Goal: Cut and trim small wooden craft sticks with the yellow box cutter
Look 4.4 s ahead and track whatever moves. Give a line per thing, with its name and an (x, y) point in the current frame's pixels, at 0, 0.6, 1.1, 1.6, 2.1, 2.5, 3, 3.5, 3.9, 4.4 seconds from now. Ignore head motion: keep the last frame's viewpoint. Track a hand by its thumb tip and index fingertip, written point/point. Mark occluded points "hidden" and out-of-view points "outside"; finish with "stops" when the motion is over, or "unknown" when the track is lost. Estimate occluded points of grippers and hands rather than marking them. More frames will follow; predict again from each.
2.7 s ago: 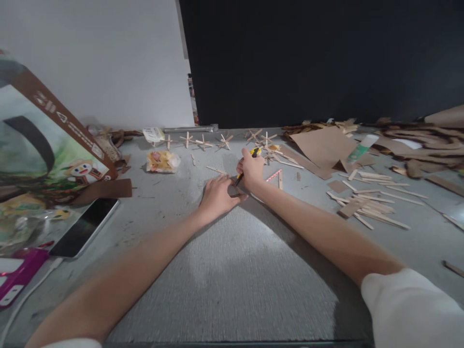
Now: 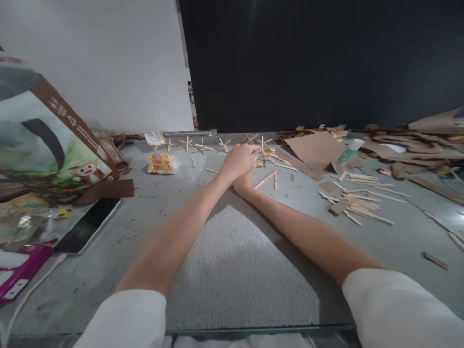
yellow and black box cutter: hidden (251, 166) (255, 168) (256, 167) (258, 176) (257, 172) (258, 172) (256, 177) stops
left hand: (257, 152)/(263, 158) (238, 151)/(245, 149) (229, 190)/(237, 188) (228, 190)/(235, 186) (227, 190)/(234, 186) (226, 190)/(233, 186) (228, 190)/(235, 186) (245, 211)/(244, 195) stops

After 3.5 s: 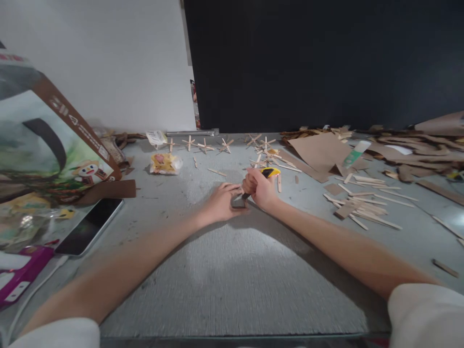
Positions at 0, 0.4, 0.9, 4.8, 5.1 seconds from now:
yellow and black box cutter: (261, 180) (263, 179) (263, 179) (256, 173) (272, 162)
left hand: (248, 213)/(248, 197) (249, 213)/(247, 196) (249, 213)/(247, 196) (271, 169)/(269, 173) (250, 183)/(242, 183)
right hand: (244, 167)/(260, 182) (249, 165)/(263, 182) (250, 166)/(264, 182) (235, 172)/(247, 182) (255, 161)/(264, 174)

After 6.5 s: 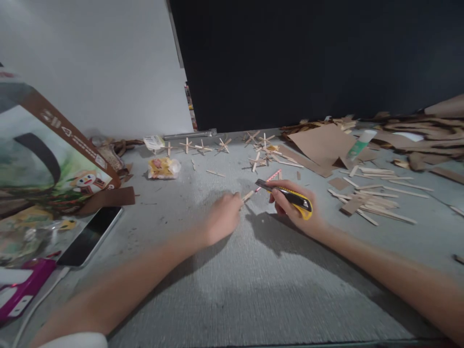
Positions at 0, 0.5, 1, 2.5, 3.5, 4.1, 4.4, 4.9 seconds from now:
yellow and black box cutter: (289, 197) (278, 216) (276, 216) (276, 213) (275, 214) (266, 221) (263, 223) (269, 217)
small wooden craft stick: (246, 197) (244, 189) (243, 188) stops
left hand: (234, 207)/(240, 209) (253, 194)/(245, 197) (252, 196)/(244, 197) (253, 198)/(242, 196) (251, 197)/(244, 196) (244, 188)/(241, 198) (244, 188)/(240, 198) (240, 186)/(239, 198)
right hand: (274, 192)/(267, 188) (267, 213)/(257, 207) (266, 214)/(255, 206) (265, 210)/(252, 203) (262, 212)/(250, 203) (259, 217)/(244, 202) (258, 221)/(242, 206) (259, 216)/(248, 203)

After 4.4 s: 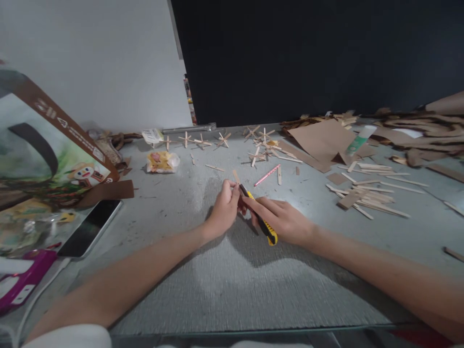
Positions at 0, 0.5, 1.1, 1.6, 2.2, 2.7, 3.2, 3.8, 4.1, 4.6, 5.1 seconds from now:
yellow and black box cutter: (260, 217) (267, 210) (274, 202) (273, 205) (268, 210) (267, 210) (274, 203) stops
right hand: (256, 215)/(240, 199) (257, 210)/(246, 197) (261, 202)/(251, 193) (261, 203)/(251, 193) (258, 211)/(247, 198) (258, 211)/(247, 198) (260, 201)/(250, 194) stops

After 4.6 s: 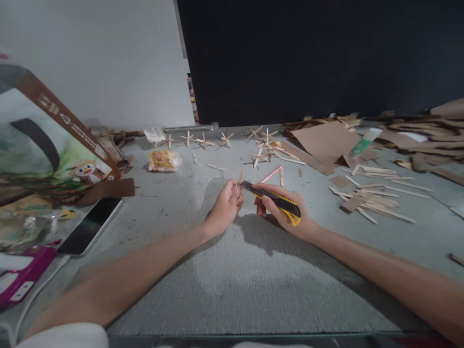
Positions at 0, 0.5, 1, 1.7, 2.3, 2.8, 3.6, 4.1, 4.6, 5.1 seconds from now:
left hand: (241, 180)/(242, 192) (242, 188)/(241, 191) (244, 185)/(242, 192) (249, 186)/(242, 190) (250, 187)/(242, 189) (248, 189)/(241, 191) (246, 190)/(242, 192) (246, 191)/(239, 191) (246, 191)/(239, 190) (248, 186)/(239, 190)

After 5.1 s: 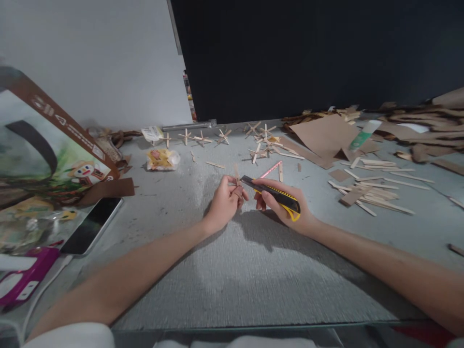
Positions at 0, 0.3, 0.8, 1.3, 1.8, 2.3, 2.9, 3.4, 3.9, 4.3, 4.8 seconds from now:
yellow and black box cutter: (276, 195) (275, 197) (270, 200) (273, 197) (273, 197) (268, 199) (269, 199) (268, 203) (268, 204) (269, 203) (272, 200)
left hand: (246, 182)/(237, 187) (247, 183)/(237, 187) (246, 186)/(241, 185) (244, 182)/(241, 186) (243, 177)/(239, 186) (242, 179)/(238, 187) (241, 178)/(235, 187) (243, 184)/(231, 188) (240, 192)/(231, 189) (242, 191)/(231, 189) (237, 177)/(235, 184)
right hand: (264, 195)/(253, 186) (263, 196)/(251, 188) (258, 199)/(248, 191) (261, 197)/(251, 188) (260, 197)/(250, 189) (257, 198)/(247, 189) (257, 200)/(244, 188) (256, 203)/(242, 193) (256, 205)/(243, 194) (257, 204)/(243, 193) (260, 199)/(249, 189)

